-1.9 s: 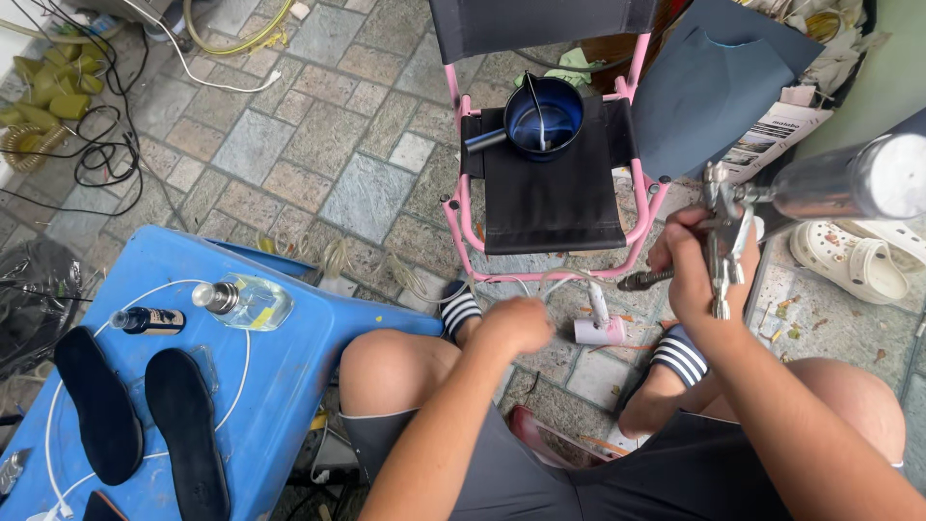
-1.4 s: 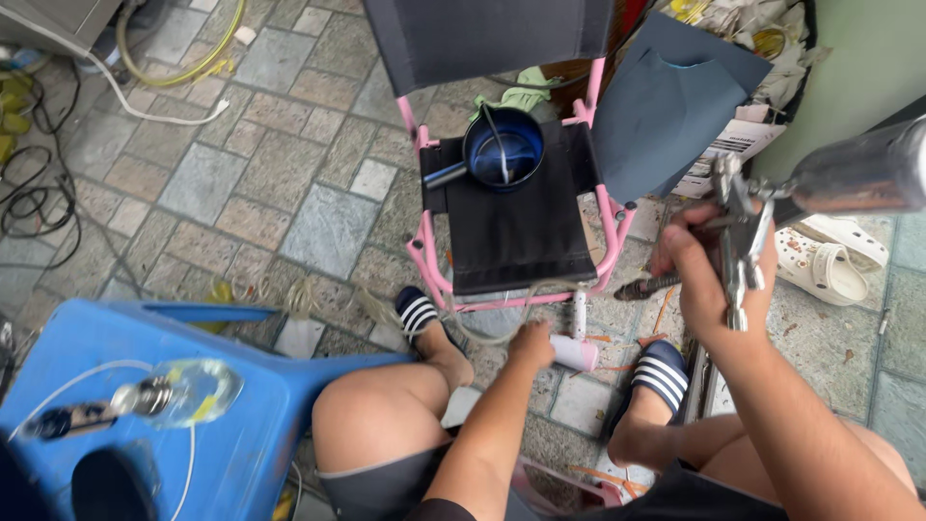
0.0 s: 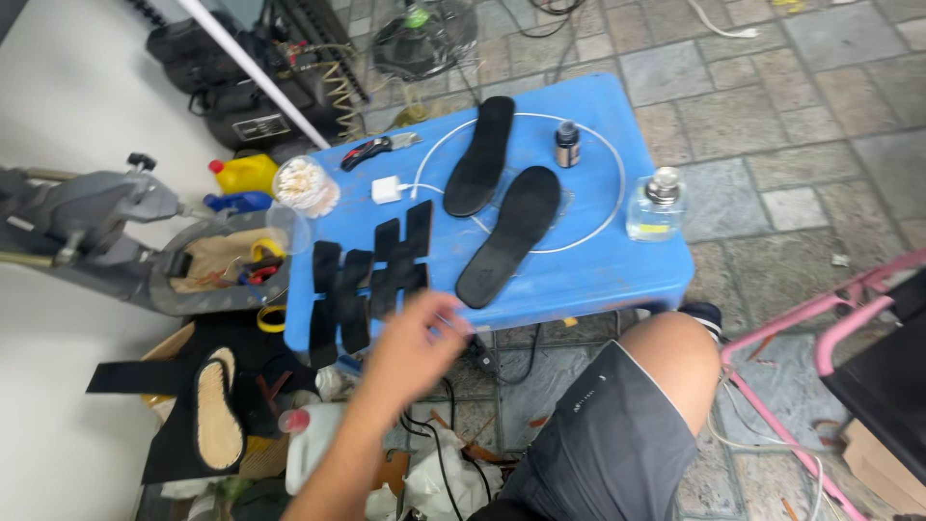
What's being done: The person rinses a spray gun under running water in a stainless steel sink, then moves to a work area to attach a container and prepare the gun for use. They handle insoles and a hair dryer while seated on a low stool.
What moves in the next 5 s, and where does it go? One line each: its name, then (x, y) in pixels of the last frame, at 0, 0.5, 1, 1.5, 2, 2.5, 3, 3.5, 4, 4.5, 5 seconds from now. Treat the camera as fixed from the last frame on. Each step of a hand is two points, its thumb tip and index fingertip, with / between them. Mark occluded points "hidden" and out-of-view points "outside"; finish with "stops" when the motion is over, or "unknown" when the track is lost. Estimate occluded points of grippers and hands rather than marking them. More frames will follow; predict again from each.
black H-shaped leather sandal strap: (401, 258) (415, 261) (417, 260) (616, 223) outside outside outside outside stops
left hand: (462, 332)/(454, 313) (440, 239)/(364, 205) (436, 236)/(351, 193) (627, 253)/(509, 115) outside/(883, 325) outside/(875, 354) outside outside/(890, 254) (917, 279)/(919, 250) outside outside

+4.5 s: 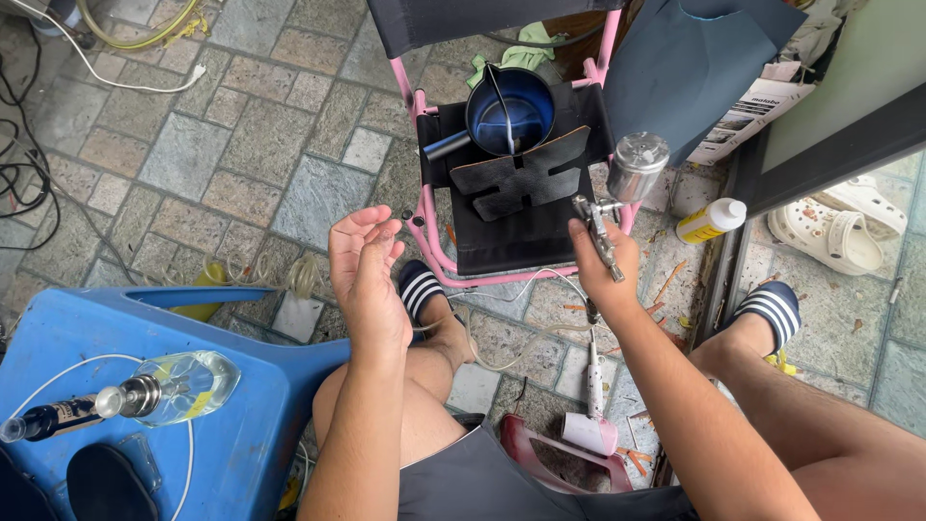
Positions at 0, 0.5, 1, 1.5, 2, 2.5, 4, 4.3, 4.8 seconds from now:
metal spray gun with cup: (611, 210) (600, 220) (639, 224) (580, 258) (621, 253) (556, 256) (507, 240) (534, 234) (624, 234)
left hand: (382, 232)/(373, 213) (384, 236)/(379, 218) (379, 239)/(373, 223) (375, 241)/(369, 227) (377, 242)/(371, 228) (357, 248)/(352, 232) (334, 255)/(331, 237) (334, 258)/(331, 238) (371, 251)/(370, 236)
right hand: (573, 222)/(579, 245) (566, 235)/(571, 262) (601, 234)/(600, 258) (547, 275)/(546, 294) (585, 260)/(583, 277) (528, 269)/(531, 293) (479, 261)/(482, 279) (504, 250)/(514, 277) (581, 242)/(582, 259)

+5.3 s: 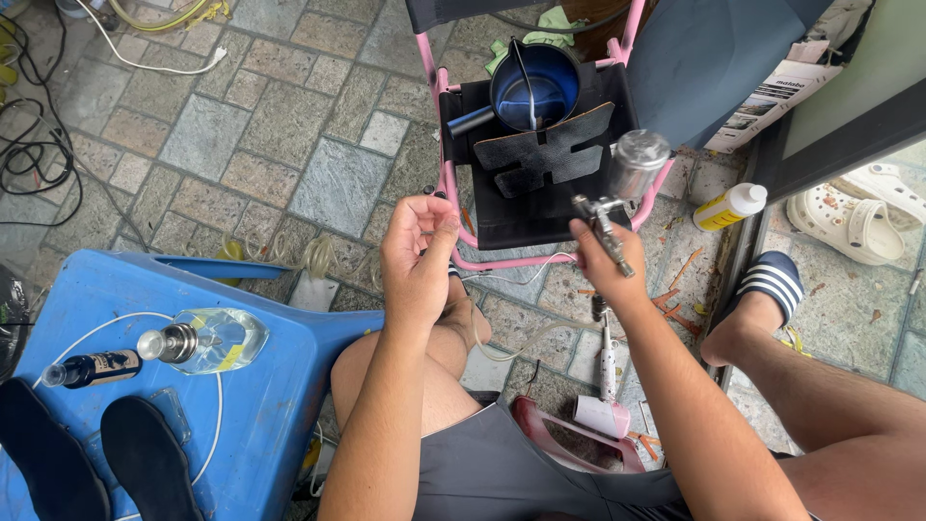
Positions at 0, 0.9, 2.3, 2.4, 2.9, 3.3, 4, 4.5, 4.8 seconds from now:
metal spray gun with cup: (613, 210) (520, 259) (419, 191) (423, 189) (396, 167) (432, 184) (361, 165) (357, 169) (343, 153)
pink and white hair dryer: (603, 408) (603, 408) (643, 236) (674, 218) (659, 217) (689, 188) (622, 198) (559, 222) (577, 210)
left hand: (457, 218)/(451, 210) (513, 273)/(501, 267) (414, 213)/(406, 218) (415, 211)/(405, 215) (395, 189)/(386, 198) (425, 200)/(410, 207) (360, 183)/(350, 191) (359, 190)/(351, 196) (346, 173)/(340, 182)
right hand: (574, 223)/(580, 251) (552, 348)/(558, 304) (656, 314)/(672, 280) (671, 296)/(678, 277) (673, 262)/(656, 264) (658, 227)/(674, 218) (593, 224)/(626, 203) (544, 252)/(550, 232) (558, 238)/(574, 217)

